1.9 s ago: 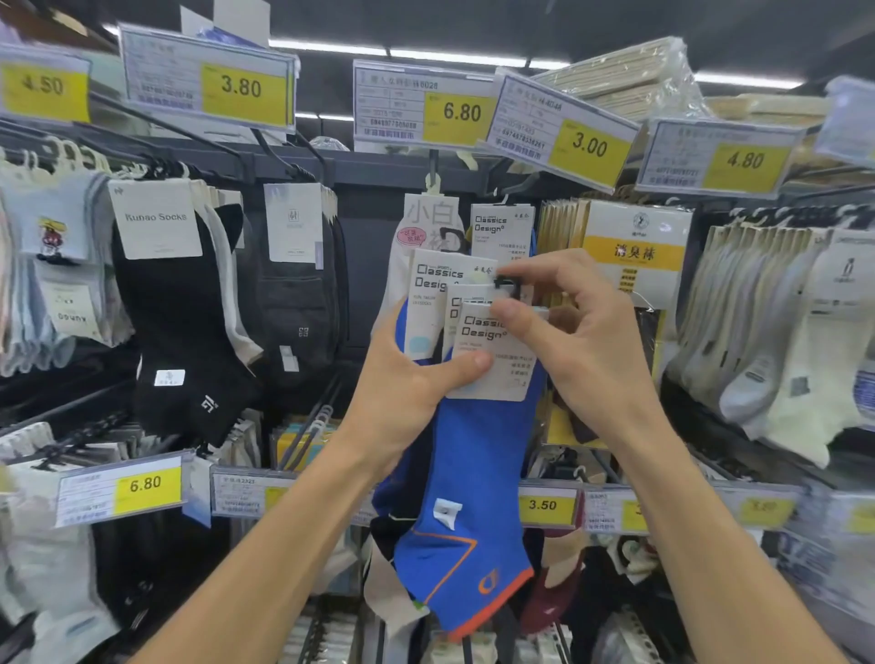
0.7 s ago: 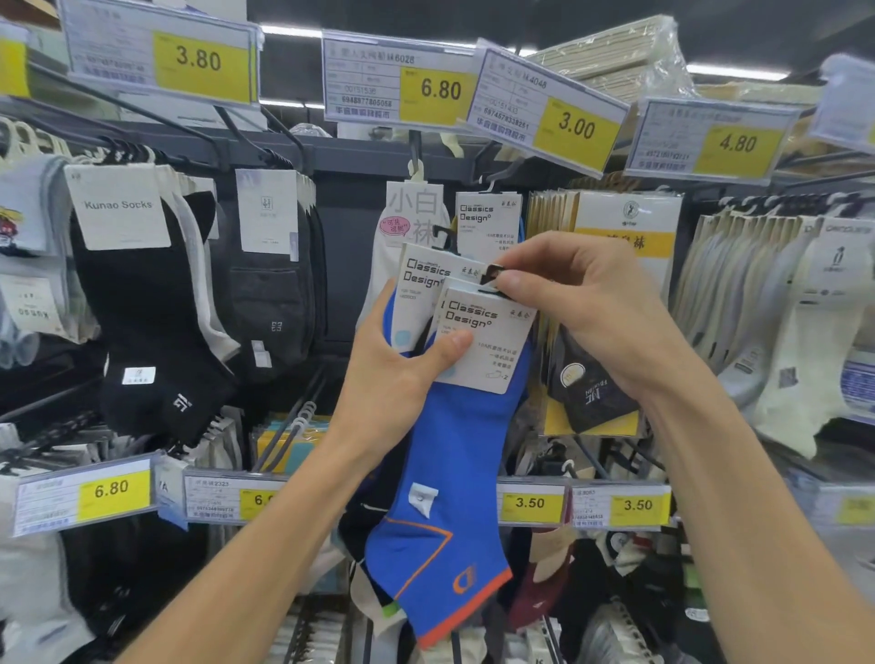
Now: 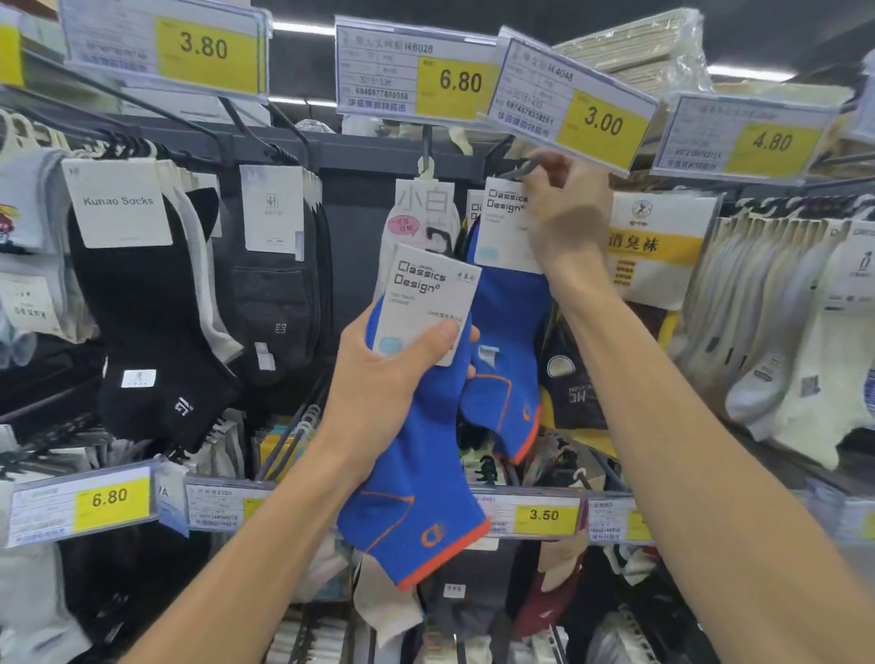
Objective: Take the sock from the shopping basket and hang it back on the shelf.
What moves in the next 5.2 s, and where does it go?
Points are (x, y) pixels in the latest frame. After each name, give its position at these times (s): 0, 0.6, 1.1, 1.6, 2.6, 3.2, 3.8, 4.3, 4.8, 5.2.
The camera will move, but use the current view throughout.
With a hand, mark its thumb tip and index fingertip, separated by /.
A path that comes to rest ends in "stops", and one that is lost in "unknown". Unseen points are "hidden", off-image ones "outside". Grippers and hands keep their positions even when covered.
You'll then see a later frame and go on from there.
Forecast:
blue ankle socks with orange trim: (421, 418) (435, 417) (505, 350) (485, 319) hidden hidden hidden hidden hidden hidden
left hand: (448, 324)/(457, 306) (441, 320)/(444, 293) (484, 352)/(484, 319) (456, 417)/(451, 369) outside outside outside outside outside outside
right hand: (535, 162)/(523, 181) (515, 218)/(518, 185) (550, 213)/(567, 169) (517, 254)/(544, 191) unknown

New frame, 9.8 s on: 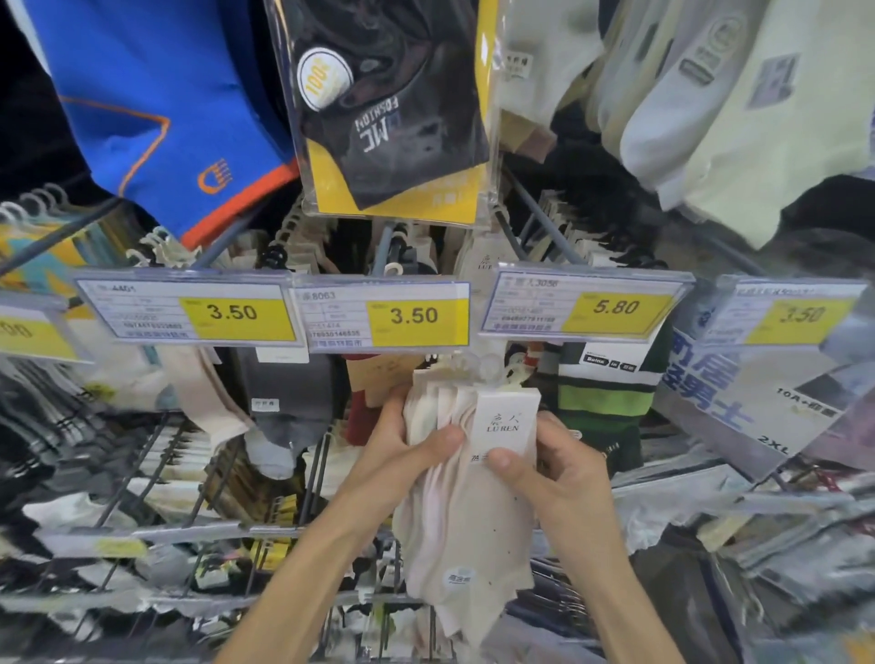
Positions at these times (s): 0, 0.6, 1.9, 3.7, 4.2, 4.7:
bundle of pale socks: (437, 500) (413, 478) (428, 489) (437, 484) (428, 478) (438, 485)
left hand: (461, 440)/(442, 384) (434, 431)/(411, 386) (439, 420)/(437, 381) (435, 439)/(434, 403) (448, 428)/(436, 389) (462, 415)/(457, 383)
right hand: (489, 447)/(486, 421) (546, 387)/(545, 358) (488, 445)/(497, 420) unknown

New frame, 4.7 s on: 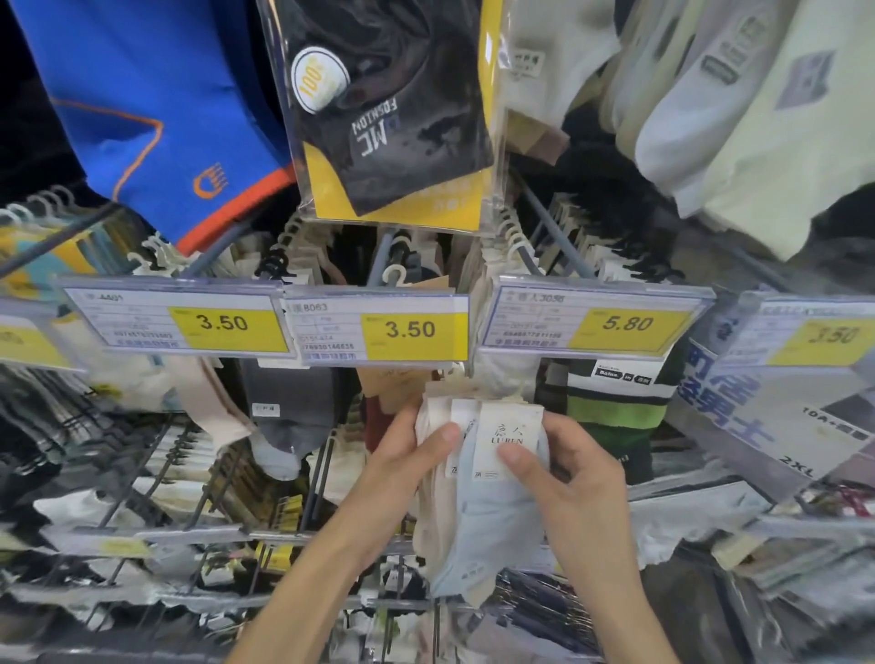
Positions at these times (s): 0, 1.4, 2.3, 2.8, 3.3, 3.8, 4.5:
bundle of pale socks: (437, 500) (424, 500) (433, 486) (442, 505) (438, 501) (451, 500) (501, 459)
left hand: (463, 427)/(460, 393) (444, 445)/(433, 404) (462, 433)/(462, 408) (444, 430)/(459, 409) (439, 427)/(448, 401) (451, 437)/(472, 408) (455, 436)/(472, 453)
right hand: (500, 447)/(507, 422) (516, 364)/(511, 350) (489, 445)/(477, 431) (578, 334)/(573, 295) (541, 358)/(541, 390) (502, 439)/(506, 391) (547, 395)/(566, 373)

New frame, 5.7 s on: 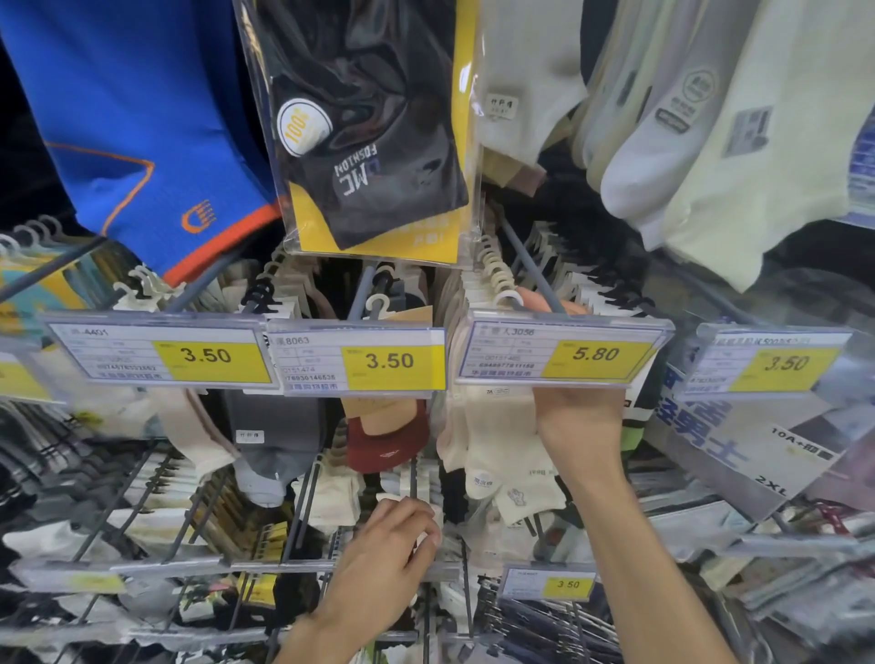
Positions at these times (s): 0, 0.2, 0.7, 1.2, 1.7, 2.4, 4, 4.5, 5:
left hand: (437, 530)/(442, 536) (432, 530)/(442, 538) (427, 543)/(437, 531) outside outside outside unknown
right hand: (526, 359)/(538, 322) (521, 362)/(517, 325) (569, 526)/(575, 478) outside outside outside unknown

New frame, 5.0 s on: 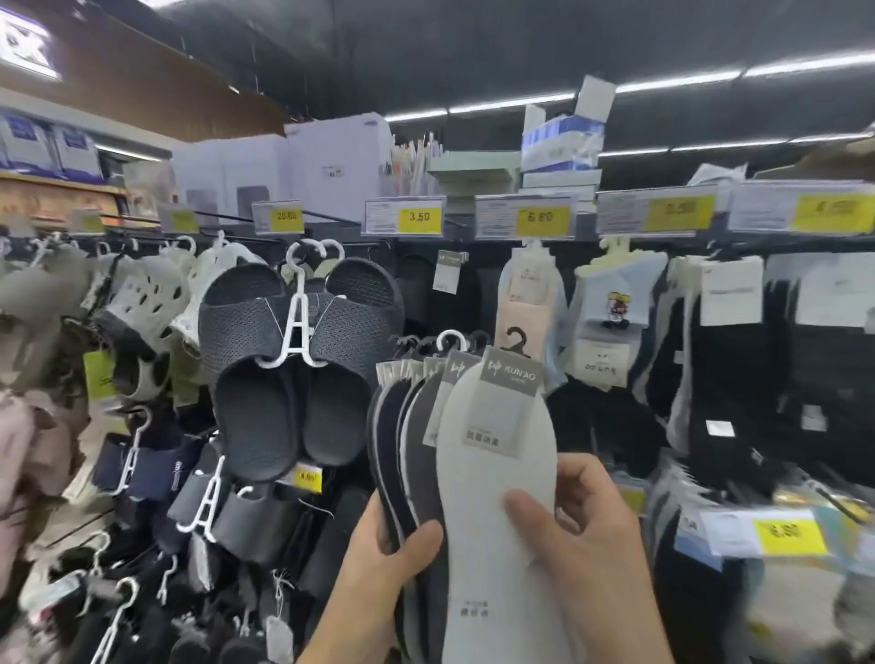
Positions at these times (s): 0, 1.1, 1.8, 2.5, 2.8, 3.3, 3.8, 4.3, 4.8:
stack of grey and black no-show socks: (424, 507) (372, 411) (379, 418) (390, 420) (392, 420) (384, 413) (392, 421) stops
white no-show socks: (499, 513) (478, 354) (444, 298) (378, 289) (378, 289) (378, 289) (378, 289) (378, 289) hidden
white no-show socks: hidden (387, 413) (397, 415) (410, 417) (418, 416) (419, 414) (476, 367) (462, 324) (401, 298)
left hand: (455, 541)/(439, 468) (374, 385)/(379, 368) (386, 391)/(394, 379) (395, 393)/(407, 372) (393, 383)/(411, 368) (387, 379)/(404, 366) (374, 391)/(382, 372) (376, 390)/(385, 368) (382, 388)/(391, 370)
right hand: (501, 501)/(526, 485) (496, 317)/(493, 302) (450, 302)/(461, 278) (419, 378)/(440, 357) (431, 378)/(448, 366) (434, 372)/(444, 334) (478, 311)/(479, 277) (454, 284)/(459, 251) (417, 329)/(435, 297)

